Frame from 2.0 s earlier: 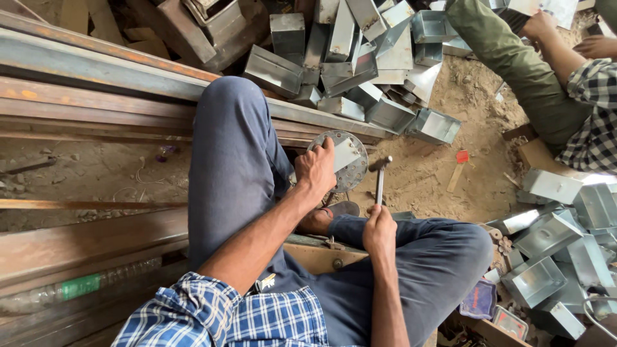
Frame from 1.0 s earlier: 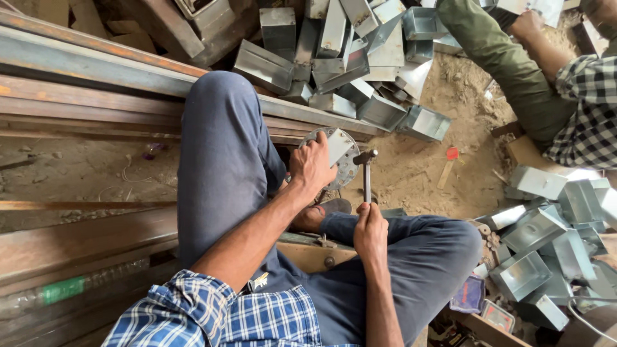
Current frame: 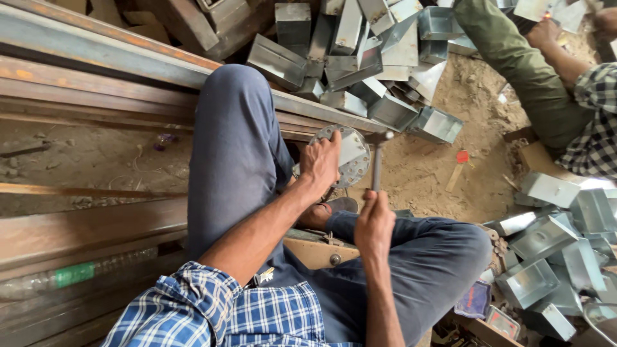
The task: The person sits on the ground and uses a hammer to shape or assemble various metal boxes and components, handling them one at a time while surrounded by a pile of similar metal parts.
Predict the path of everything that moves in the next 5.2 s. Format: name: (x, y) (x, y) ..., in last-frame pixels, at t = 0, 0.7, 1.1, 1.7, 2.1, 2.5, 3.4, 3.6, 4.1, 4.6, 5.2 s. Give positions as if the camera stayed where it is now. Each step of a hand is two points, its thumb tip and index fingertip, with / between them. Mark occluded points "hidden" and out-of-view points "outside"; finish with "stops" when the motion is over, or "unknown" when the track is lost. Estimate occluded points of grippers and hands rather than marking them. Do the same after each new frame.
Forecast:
ball-peen hammer: (377, 164) (367, 159) (420, 146) (385, 158) (391, 180) (383, 176) (432, 190) (391, 171) (382, 165) (380, 160) (383, 160)
galvanized metal box: (344, 153) (343, 156) (345, 152) (346, 153) (338, 167) (349, 143) (345, 146) (346, 148) stops
left hand: (334, 170)/(330, 136) (334, 165)/(329, 142) (330, 165)/(331, 142) (338, 167)/(332, 136) (351, 170)/(337, 139) (357, 138)/(348, 116) (344, 135)/(339, 115) (344, 137)/(340, 117) (343, 141)/(340, 122) stops
right hand: (373, 191)/(366, 199) (363, 187)/(364, 196) (405, 181)/(393, 188) (382, 188)/(376, 197) (385, 203)/(375, 209) (379, 199)/(367, 210) (398, 208)/(386, 211) (384, 200)/(379, 201) (376, 188)/(372, 196) (371, 187)/(369, 198) (373, 188)/(368, 199)

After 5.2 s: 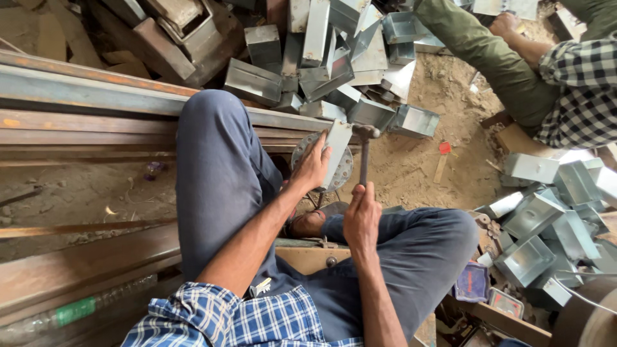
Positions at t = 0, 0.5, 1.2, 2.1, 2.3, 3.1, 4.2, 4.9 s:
ball-peen hammer: (364, 158) (353, 172) (363, 184) (355, 190) (358, 187) (358, 180) (373, 180) (354, 185)
galvanized metal box: (334, 154) (334, 153) (332, 157) (327, 136) (321, 134) (324, 138) stops
left hand: (328, 149)/(322, 131) (328, 147)/(321, 129) (339, 161)/(317, 142) (337, 164)/(309, 122) (334, 159)/(307, 119) (337, 160)/(310, 117) (340, 163)/(311, 117) (335, 161)/(310, 120)
right hand: (359, 186)/(356, 197) (352, 199)/(352, 208) (363, 206)/(354, 217) (349, 206)/(351, 216) (351, 204)/(354, 215) (355, 199)/(353, 210) (373, 212)/(366, 221) (361, 220)/(366, 218)

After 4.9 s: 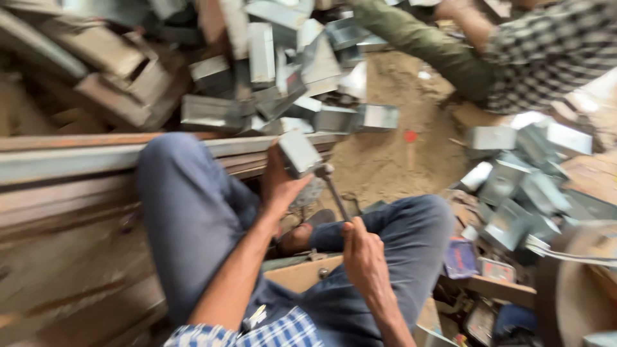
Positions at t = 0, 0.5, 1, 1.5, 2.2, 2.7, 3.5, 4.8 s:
ball-peen hammer: (335, 194) (333, 185) (346, 188) (343, 187) (344, 171) (346, 161) (333, 144) (338, 194)
left hand: (313, 173)/(280, 138) (309, 176)/(274, 139) (311, 178)/(276, 139) (308, 178)/(274, 141) stops
right hand: (348, 226)/(353, 223) (341, 220)/(345, 217) (350, 215)/(349, 231) (351, 214)/(348, 225) (355, 202)/(355, 215) (349, 191)/(348, 206) (345, 171)/(344, 187) (355, 224)/(357, 232)

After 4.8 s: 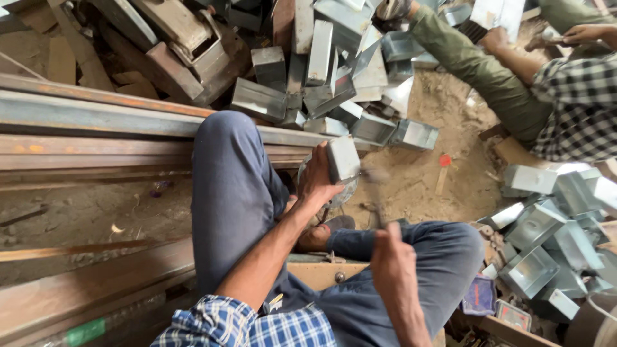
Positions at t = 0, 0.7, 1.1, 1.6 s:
ball-peen hammer: (377, 200) (363, 183) stops
galvanized metal box: (343, 161) (330, 164) (333, 162) (334, 161)
right hand: (390, 232)/(389, 241) (369, 216)/(370, 225) (366, 211)/(369, 212) (368, 213)/(367, 223)

